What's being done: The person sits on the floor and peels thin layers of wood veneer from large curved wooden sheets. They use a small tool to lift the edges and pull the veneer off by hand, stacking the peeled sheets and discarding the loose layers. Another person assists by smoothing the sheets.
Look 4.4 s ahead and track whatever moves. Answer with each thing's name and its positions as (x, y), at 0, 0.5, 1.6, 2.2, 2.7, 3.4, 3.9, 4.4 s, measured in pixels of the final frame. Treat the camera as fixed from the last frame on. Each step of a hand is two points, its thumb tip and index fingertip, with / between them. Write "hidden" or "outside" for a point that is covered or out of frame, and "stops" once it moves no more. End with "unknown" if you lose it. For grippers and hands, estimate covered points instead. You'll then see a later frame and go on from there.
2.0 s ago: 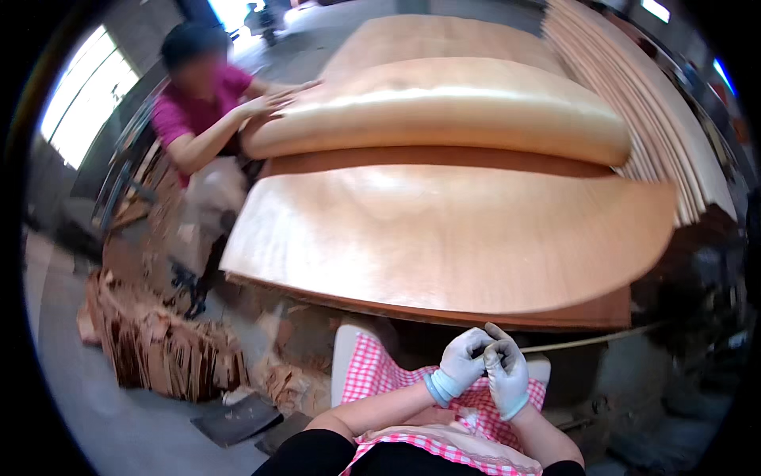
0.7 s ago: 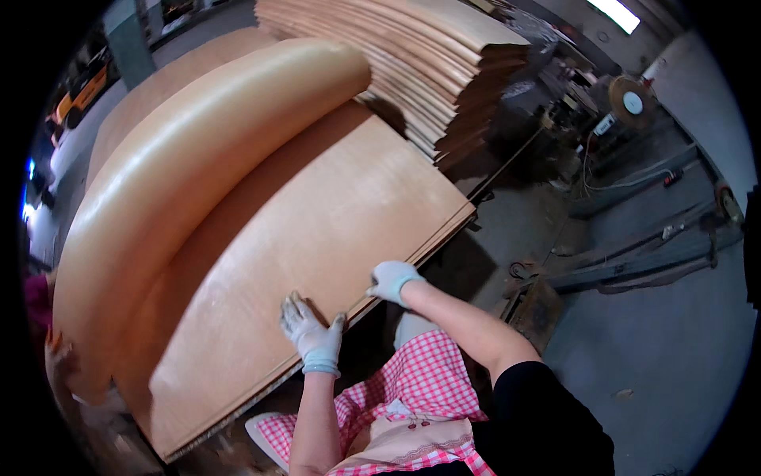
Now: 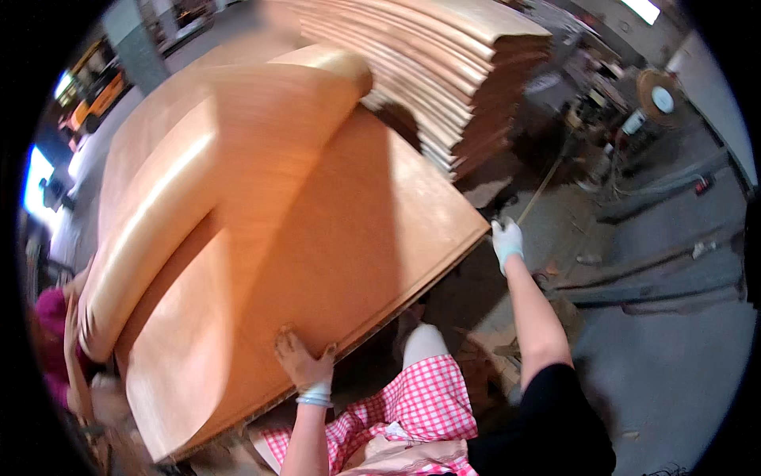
thin brown veneer tape strip: (531, 200) (369, 354) (351, 334) (414, 293) (442, 301) (305, 394) (276, 397) (254, 404)
left hand: (327, 347)/(287, 329) (318, 390)/(313, 387) (310, 350)/(262, 334) (319, 353)/(273, 331) (371, 373)/(359, 362) (275, 406)/(267, 404) (215, 423)/(213, 425) (184, 434)/(183, 434)
right hand: (494, 223)/(499, 223) (315, 398)/(307, 378) (384, 310)/(394, 298) (494, 231)/(497, 229) (364, 372)/(364, 366) (337, 386)/(342, 377) (386, 327)/(390, 318) (382, 317)/(391, 305)

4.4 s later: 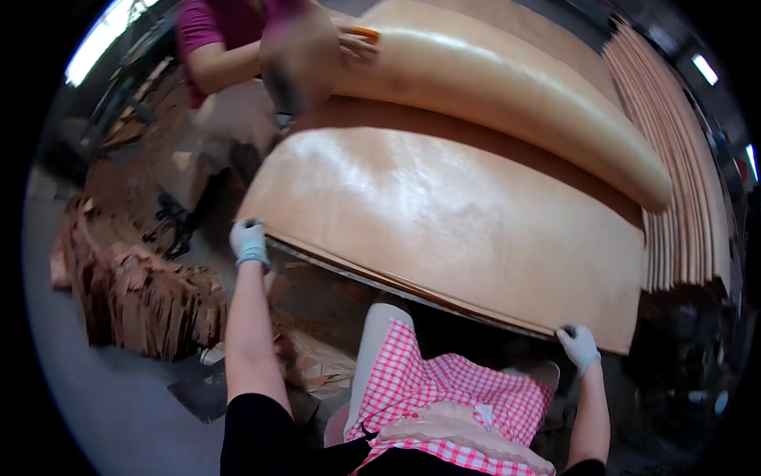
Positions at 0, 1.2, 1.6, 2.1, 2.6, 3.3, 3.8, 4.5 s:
thin brown veneer tape strip: (404, 287) (575, 336) (641, 357) (509, 330) (417, 290) (544, 327) (573, 341) (504, 324)
left hand: (258, 222)/(254, 221) (510, 316)/(508, 268) (515, 316)/(505, 290) (493, 327)/(490, 325) (260, 223)/(255, 223) (524, 320)/(523, 275) (510, 320)/(511, 272) (478, 314)/(477, 310)
right hand: (559, 333)/(563, 331) (615, 347)/(615, 344) (617, 347)/(617, 348) (523, 347)/(525, 332) (577, 336)/(583, 335) (556, 331)/(558, 330) (615, 350)/(615, 352) (524, 342)/(527, 327)

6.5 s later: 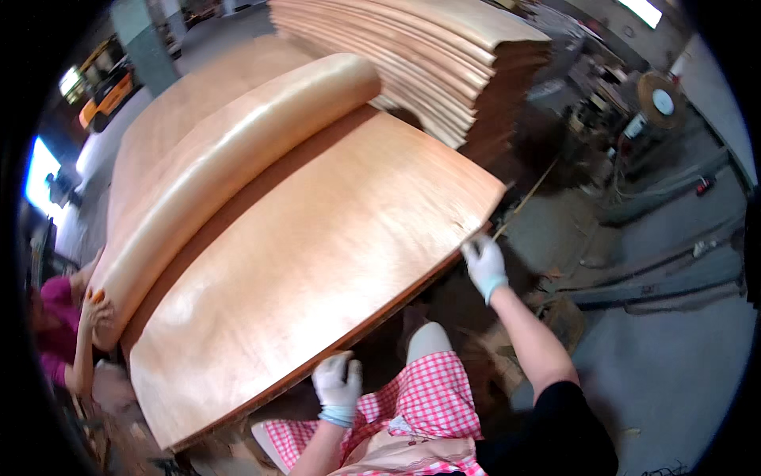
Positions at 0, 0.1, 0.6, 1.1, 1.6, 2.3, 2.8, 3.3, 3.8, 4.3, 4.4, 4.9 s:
thin brown veneer tape strip: (523, 202) (478, 246) (275, 383) (273, 386) (366, 320) (544, 192) (388, 343) (264, 395) (319, 352) (403, 295) (409, 288) (461, 259)
left hand: (360, 361)/(345, 353) (375, 362)/(364, 351) (214, 411)/(212, 408) (182, 429)/(180, 429) (338, 340)/(292, 317) (322, 345)/(282, 326) (332, 386)/(327, 383) (182, 432)/(182, 433) (233, 379)/(202, 375) (311, 354)/(263, 333) (310, 355)/(262, 334) (364, 355)/(349, 345)
right hand: (464, 249)/(468, 248) (414, 300)/(417, 295) (366, 331)/(371, 324) (408, 296)/(423, 281) (388, 308)/(399, 298) (493, 224)/(498, 226) (326, 394)/(325, 381) (408, 291)/(417, 281) (387, 304)/(400, 292) (474, 239)/(474, 235) (485, 230)/(487, 226) (412, 305)/(416, 299)

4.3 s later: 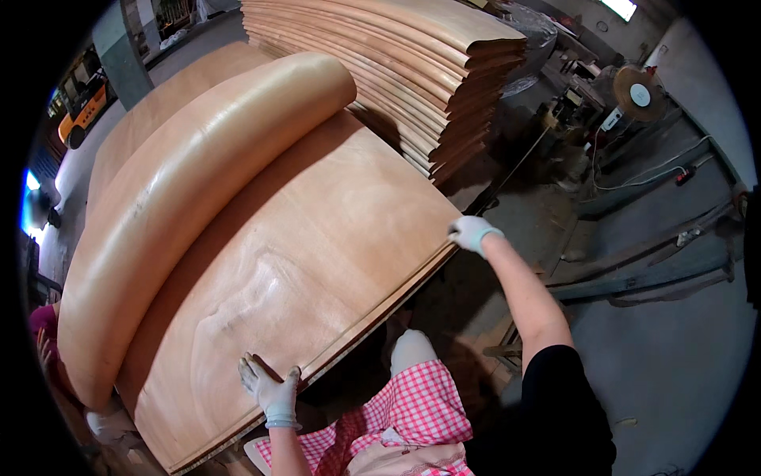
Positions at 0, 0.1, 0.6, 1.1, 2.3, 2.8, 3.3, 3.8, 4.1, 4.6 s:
thin brown veneer tape strip: (380, 305) (386, 297) (437, 265) (263, 411) (370, 310) (502, 197) (376, 363) (245, 419) (260, 405) (346, 336)
left hand: (294, 373)/(243, 356) (293, 374)/(242, 357) (347, 371)/(331, 362) (210, 441)/(208, 441) (310, 360)/(260, 339) (303, 359)/(268, 345) (317, 415)/(314, 414) (177, 459)/(177, 460) (180, 460)/(177, 460) (315, 359)/(267, 337)
right hand: (447, 242)/(448, 237) (459, 231)/(460, 226) (390, 315)/(394, 309) (342, 358)/(346, 350) (418, 268)/(419, 263) (464, 226)/(469, 226) (319, 418)/(313, 401) (398, 292)/(404, 283) (386, 305)/(398, 290) (367, 320)/(375, 308)

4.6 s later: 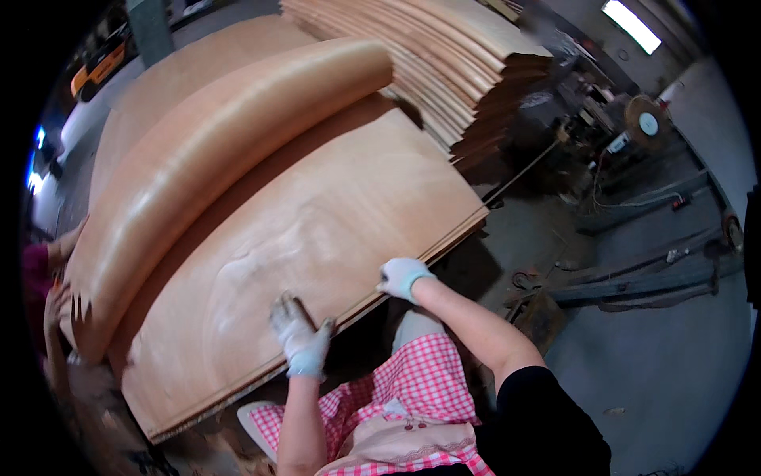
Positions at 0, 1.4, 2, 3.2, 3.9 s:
thin brown veneer tape strip: (360, 302) (395, 332) (247, 379) (412, 269) (436, 291)
left hand: (327, 321)/(281, 294) (335, 380)/(326, 370) (161, 422)/(161, 423) (321, 329)/(279, 299) (371, 355)/(362, 344)
right hand: (383, 288)/(390, 279) (324, 384)/(325, 379) (405, 268)/(412, 262) (480, 219)/(480, 215) (363, 356)/(362, 351)

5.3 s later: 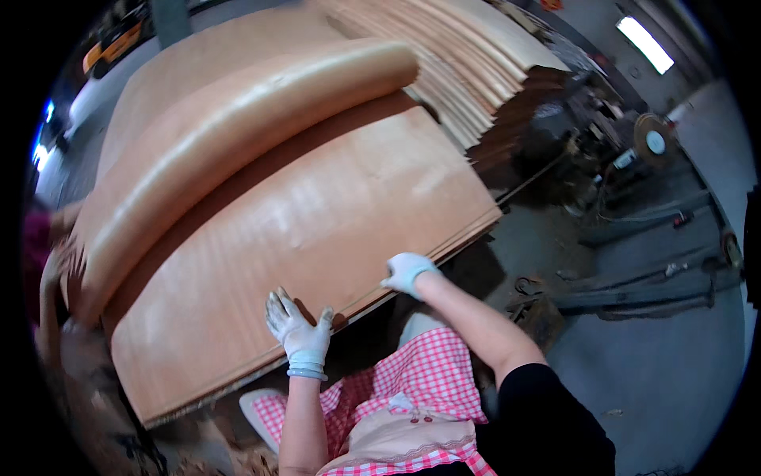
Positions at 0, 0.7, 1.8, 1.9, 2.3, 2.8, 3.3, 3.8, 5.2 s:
thin brown veneer tape strip: (360, 299) (429, 264) (249, 369) (255, 366) (309, 330) (414, 269) (516, 200) (332, 341) (419, 268)
left hand: (314, 316)/(267, 296) (320, 325)/(272, 298) (154, 404)/(154, 407) (156, 405)/(156, 409) (202, 362)/(176, 358) (334, 313)/(287, 285) (336, 315)/(307, 297) (292, 358)/(290, 360) (314, 325)/(266, 298)
right hand: (384, 285)/(395, 275) (497, 217)/(499, 219) (423, 264)/(428, 258) (414, 268)/(423, 260) (395, 280)/(408, 270) (467, 233)/(467, 230) (474, 226)/(476, 226) (366, 338)/(362, 324) (483, 223)/(483, 221)

